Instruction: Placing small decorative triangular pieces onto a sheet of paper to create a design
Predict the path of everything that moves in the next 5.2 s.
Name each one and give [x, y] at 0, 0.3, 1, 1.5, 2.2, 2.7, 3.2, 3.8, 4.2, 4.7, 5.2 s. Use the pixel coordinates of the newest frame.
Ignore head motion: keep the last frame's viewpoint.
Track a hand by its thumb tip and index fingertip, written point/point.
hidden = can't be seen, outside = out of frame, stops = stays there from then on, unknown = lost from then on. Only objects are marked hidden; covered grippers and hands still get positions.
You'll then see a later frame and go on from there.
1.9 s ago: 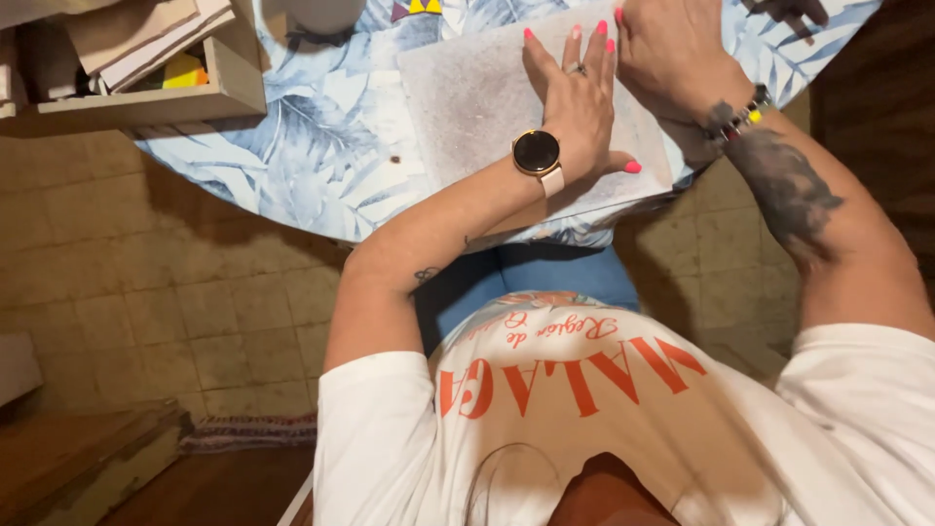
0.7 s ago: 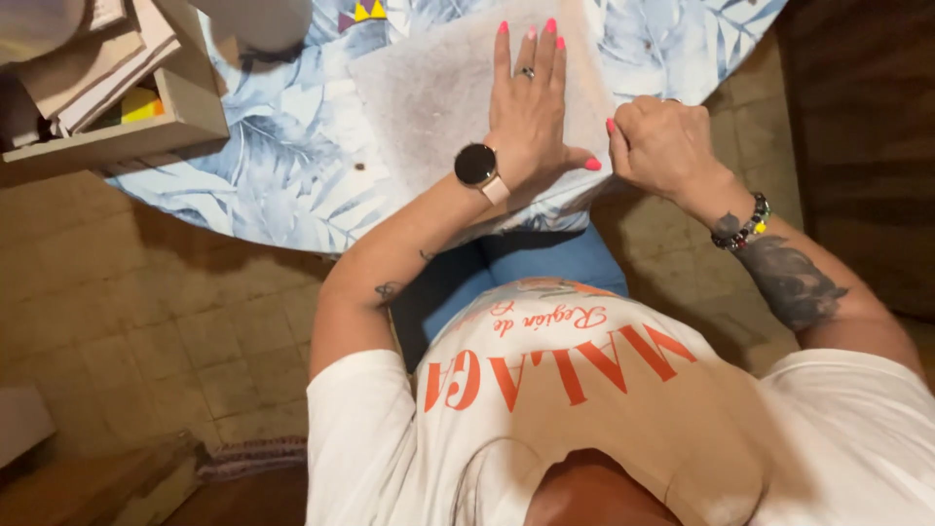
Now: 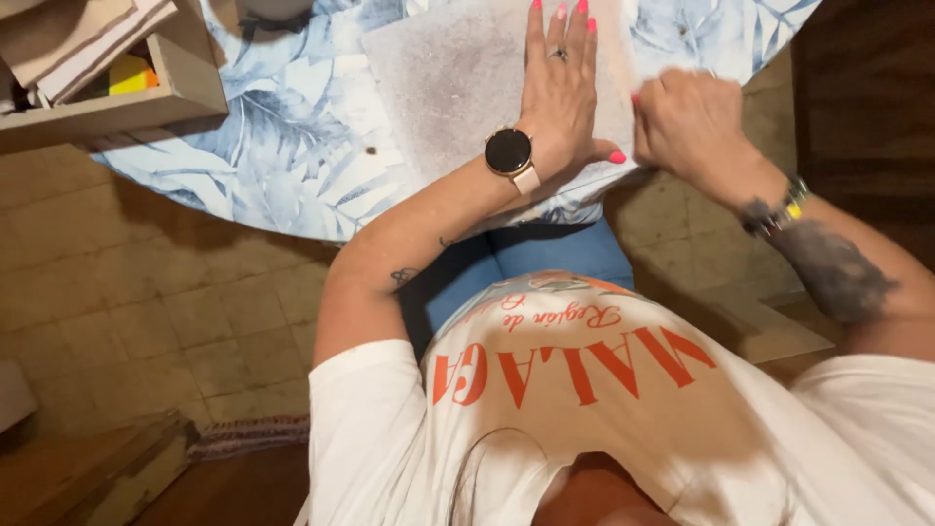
small purple triangle piece: hidden hidden hidden hidden hidden hidden [688, 110] [675, 123] [664, 129] [552, 163] [510, 174]
left hand: [627, 163]/[595, 26] [626, 164]/[594, 25] [629, 161]/[596, 22] [627, 160]/[599, 27] [627, 161]/[599, 25] [631, 161]/[600, 24] [645, 143]/[643, 71] [628, 152]/[653, 77] [630, 160]/[654, 98] [550, 183]/[539, 146] [485, 161]/[506, 181]
right hand: [639, 97]/[661, 113] [626, 52]/[644, 74] [630, 98]/[656, 117] [625, 63]/[653, 82] [636, 107]/[657, 121] [645, 110]/[665, 128] [705, 89]/[688, 130] [696, 105]/[682, 150] [684, 116]/[667, 150] [568, 164]/[558, 184] [533, 178]/[510, 181]

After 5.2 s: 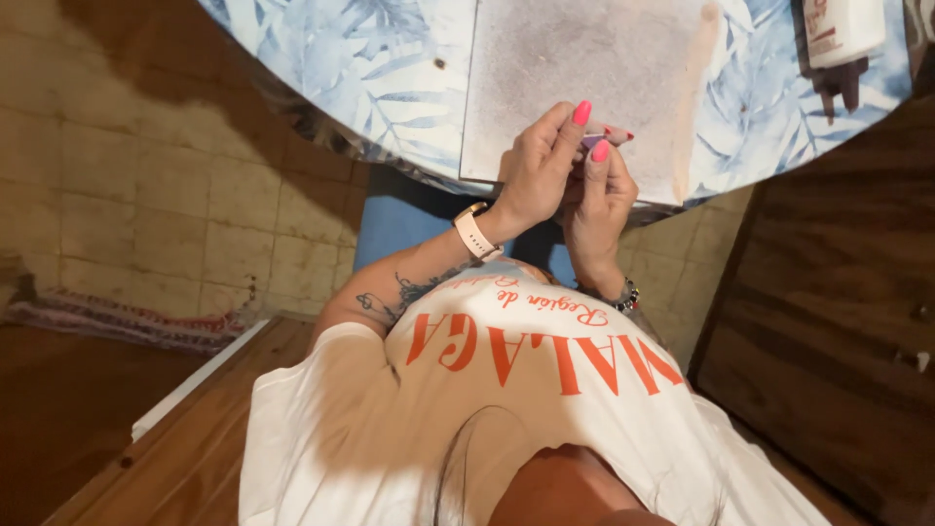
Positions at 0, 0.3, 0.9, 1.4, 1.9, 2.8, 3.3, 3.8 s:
left hand: [591, 112]/[589, 144] [592, 102]/[605, 135] [639, 205]/[654, 133] [578, 209]/[586, 185] [475, 148]/[476, 2] [473, 140]/outside [476, 132]/outside [474, 148]/outside
right hand: [605, 157]/[576, 153] [603, 150]/[575, 154] [723, 173]/[717, 206] [669, 147]/[670, 163] [490, 93]/[511, 115] [478, 93]/[491, 109] [477, 93]/[491, 105] [482, 89]/[490, 98]

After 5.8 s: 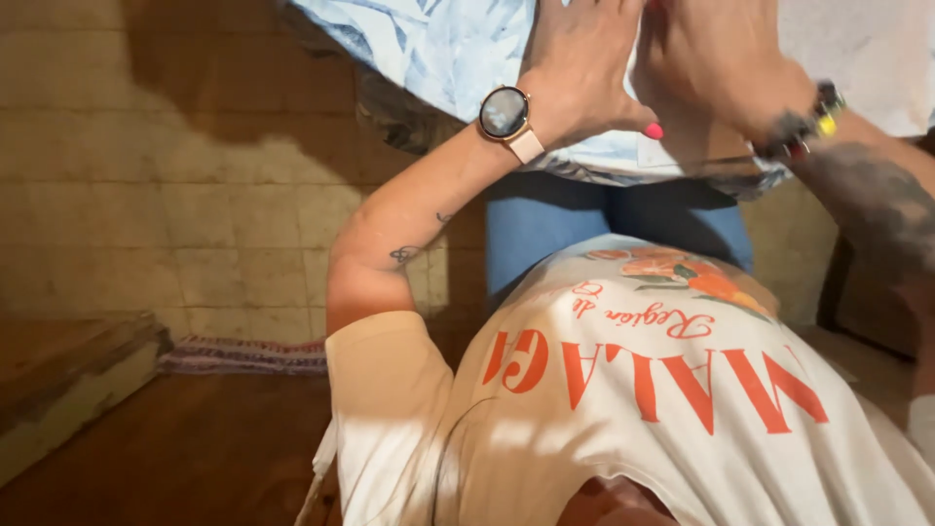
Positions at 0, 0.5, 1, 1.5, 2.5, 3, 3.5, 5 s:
small purple triangle piece: hidden [871, 48] outside outside hidden hidden hidden outside
left hand: [655, 117]/[638, 2] [846, 112]/outside outside outside [889, 113]/outside [885, 111]/outside [894, 118]/outside outside
right hand: [659, 53]/[674, 68] [911, 30]/[851, 78] outside outside [930, 78]/outside [924, 46]/outside outside outside

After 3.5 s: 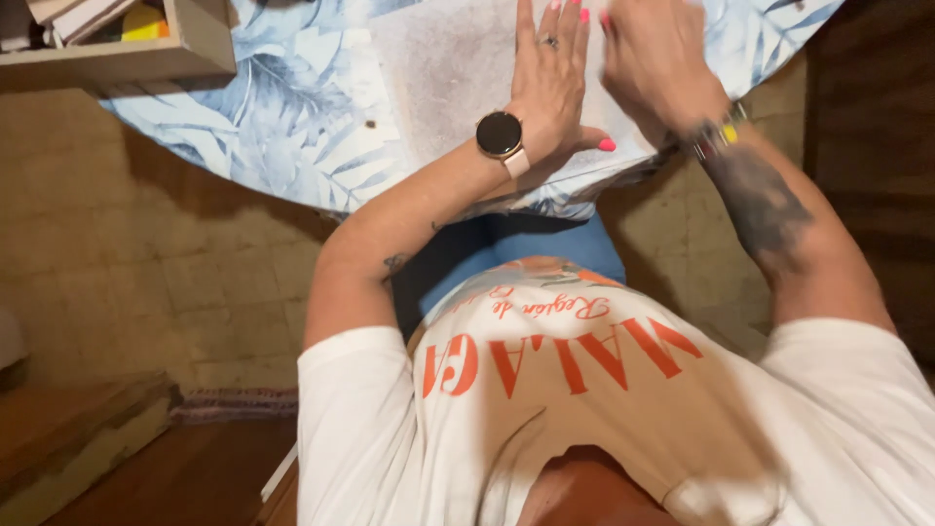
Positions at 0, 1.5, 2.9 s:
left hand: [623, 147]/[592, 12] [650, 129]/[677, 100] [630, 142]/[606, 14]
right hand: [621, 46]/[639, 72] [689, 82]/[681, 112] [626, 36]/[641, 52]

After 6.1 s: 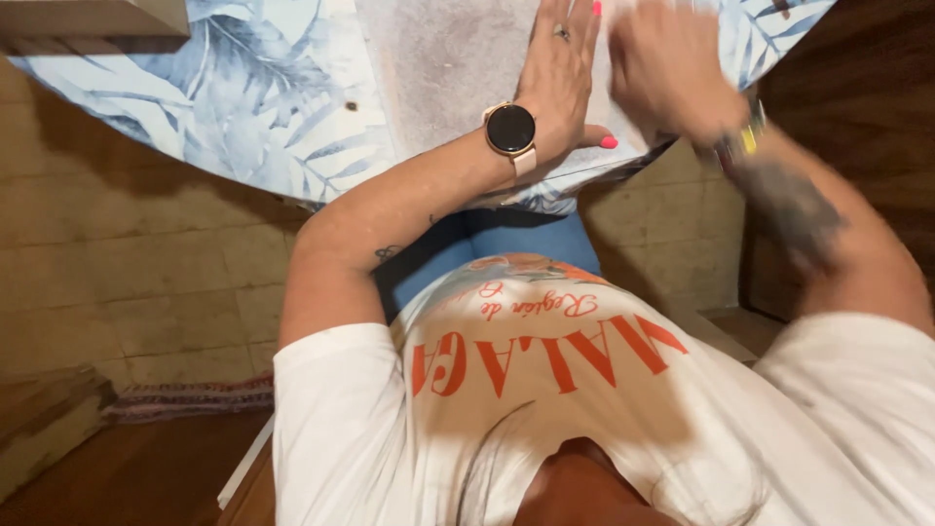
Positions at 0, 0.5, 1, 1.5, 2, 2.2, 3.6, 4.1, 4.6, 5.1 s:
small purple triangle piece: hidden [663, 118] hidden hidden hidden hidden [611, 58] hidden hidden hidden
left hand: [615, 145]/[597, 6] [615, 142]/[606, 6] [617, 146]/[603, 8] [615, 146]/[599, 6] [619, 145]/[600, 8] [617, 144]/[602, 6] [507, 155]/[506, 102] [321, 110]/[311, 64] [343, 84]/[338, 48] [325, 95]/[316, 47]

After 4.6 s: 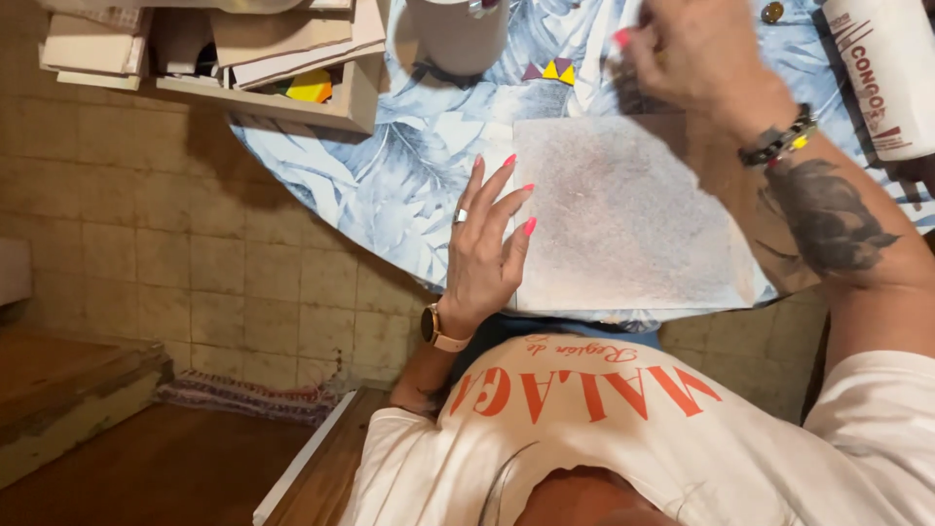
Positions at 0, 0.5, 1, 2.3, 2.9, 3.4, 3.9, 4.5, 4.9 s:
small yellow triangle piece: [567, 75] [573, 83] [679, 210] hidden hidden hidden hidden hidden hidden
left hand: [525, 220]/[529, 190] [520, 239]/[525, 202] [712, 269]/[703, 255] [736, 294]/[748, 176] [740, 297]/[748, 174] [745, 301]/[748, 178] [742, 298]/[747, 178] [742, 294]/[751, 172] [749, 299]/[758, 174]
right hand: [610, 39]/[629, 38] [574, 92]/[596, 78] [670, 241]/[730, 229] [769, 273]/[787, 284] [766, 254]/[773, 266] [771, 226]/[777, 240] [772, 199]/[777, 212] [772, 235]/[778, 248] [772, 169]/[785, 184]

